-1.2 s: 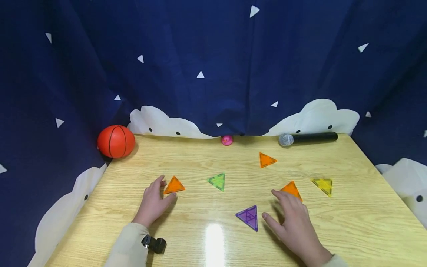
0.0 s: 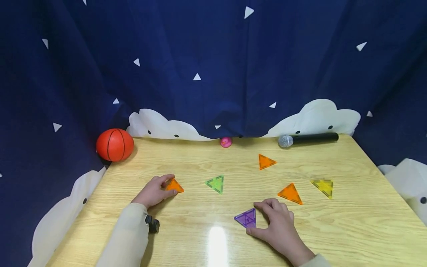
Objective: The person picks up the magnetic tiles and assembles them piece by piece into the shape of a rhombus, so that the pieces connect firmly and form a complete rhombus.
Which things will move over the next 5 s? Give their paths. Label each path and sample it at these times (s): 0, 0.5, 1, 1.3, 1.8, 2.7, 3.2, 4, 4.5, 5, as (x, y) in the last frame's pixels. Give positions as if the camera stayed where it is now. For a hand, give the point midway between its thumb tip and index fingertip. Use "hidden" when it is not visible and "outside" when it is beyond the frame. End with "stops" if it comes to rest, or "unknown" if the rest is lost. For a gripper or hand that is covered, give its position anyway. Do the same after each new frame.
orange triangular tile: (174, 186) (174, 189) (173, 189) (175, 190) (182, 194) (198, 205) (204, 208) (212, 207) (219, 208) (228, 211)
left hand: (177, 184) (177, 188) (177, 185) (179, 187) (185, 192) (201, 203) (207, 206) (215, 206) (218, 203) (227, 205)

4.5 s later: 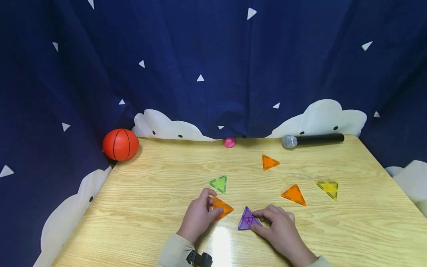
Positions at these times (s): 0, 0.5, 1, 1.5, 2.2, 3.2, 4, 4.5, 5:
orange triangular tile: (222, 208) (230, 211) (232, 211) (234, 212) (235, 211) (222, 211) (209, 209) stops
purple triangular tile: (248, 220) (247, 221) (247, 221) (246, 221) (246, 220) (233, 220) (219, 217) stops
left hand: (221, 203) (230, 205) (233, 206) (236, 207) (240, 216) (225, 218) (213, 216) stops
right hand: (253, 221) (252, 221) (251, 222) (251, 222) (251, 222) (242, 205) (222, 188) (219, 188) (224, 190)

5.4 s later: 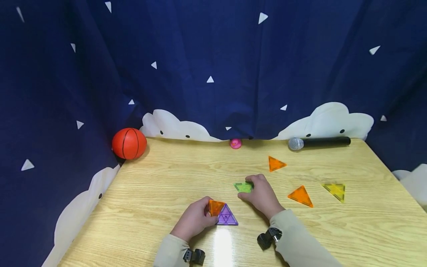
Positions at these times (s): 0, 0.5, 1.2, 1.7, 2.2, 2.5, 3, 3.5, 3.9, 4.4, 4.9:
orange triangular tile: (216, 208) (216, 207) (216, 207) (216, 205) (219, 201) (221, 198) (226, 194) (232, 193) (233, 195) (235, 195) (236, 198)
purple triangular tile: (226, 217) (226, 217) (227, 217) (227, 214) (231, 208) (232, 205) (237, 201) (242, 201) stops
green triangular tile: (244, 188) (254, 188) (258, 189) (260, 193) (265, 191) (264, 192) (261, 193) (252, 194) (250, 195) stops
left hand: (219, 215) (219, 215) (219, 216) (219, 213) (220, 211) (222, 208) (228, 204) (233, 203) (234, 204) (236, 201) (238, 202)
right hand: (244, 187) (256, 186) (261, 189) (263, 193) (268, 197) (267, 199) (263, 198) (254, 200) (252, 200) (251, 200) (248, 199)

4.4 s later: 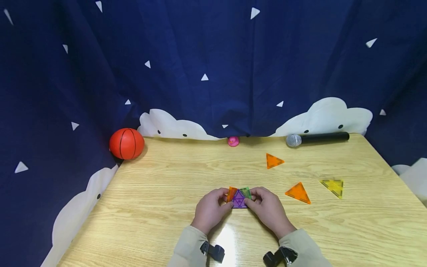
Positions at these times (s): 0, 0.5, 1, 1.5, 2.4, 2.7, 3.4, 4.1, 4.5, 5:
orange triangular tile: (232, 194) (233, 196) (234, 197) (235, 198) (235, 203) (232, 201) (217, 193) stops
purple triangular tile: (239, 200) (239, 202) (240, 204) (241, 205) (243, 209) (240, 206) (227, 194) stops
green triangular tile: (246, 193) (245, 195) (244, 196) (243, 195) (241, 196) (238, 194) (223, 184) stops
left hand: (233, 199) (235, 200) (237, 199) (239, 197) (242, 200) (239, 197) (224, 189) (224, 186) (233, 186) (263, 202)
right hand: (248, 198) (245, 197) (244, 198) (245, 198) (244, 198) (246, 196) (247, 197) (255, 193) (275, 189) (295, 184)

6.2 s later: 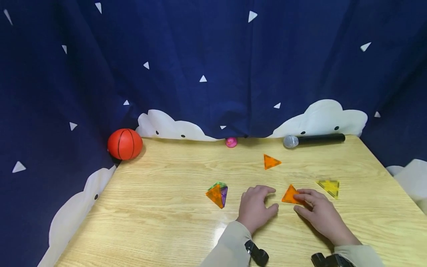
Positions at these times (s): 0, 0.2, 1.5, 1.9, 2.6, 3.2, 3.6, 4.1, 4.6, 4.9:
orange triangular tile: (292, 197) (288, 199) (282, 202) stops
yellow triangular tile: (330, 187) (330, 187) (327, 186) (326, 181) (321, 183) (323, 184) (320, 183) (319, 181) (319, 184) (318, 187)
right hand: (294, 202) (293, 203) (319, 181) (317, 175) (319, 179) (326, 183) (322, 181) (317, 178) (319, 183) (319, 185)

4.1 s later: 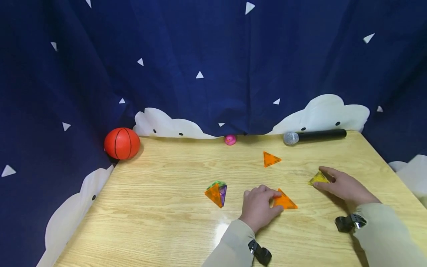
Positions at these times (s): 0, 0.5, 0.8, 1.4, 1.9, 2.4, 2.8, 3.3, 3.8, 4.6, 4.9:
yellow triangular tile: (320, 179) (320, 182) (319, 185) (315, 191) (310, 199) (304, 199) (301, 196) (298, 196) (298, 196) (298, 199) (299, 200)
right hand: (318, 176) (320, 181) (320, 183) (317, 187) (311, 191) (300, 193) (296, 195) (294, 196) (293, 195) (295, 197) (298, 203)

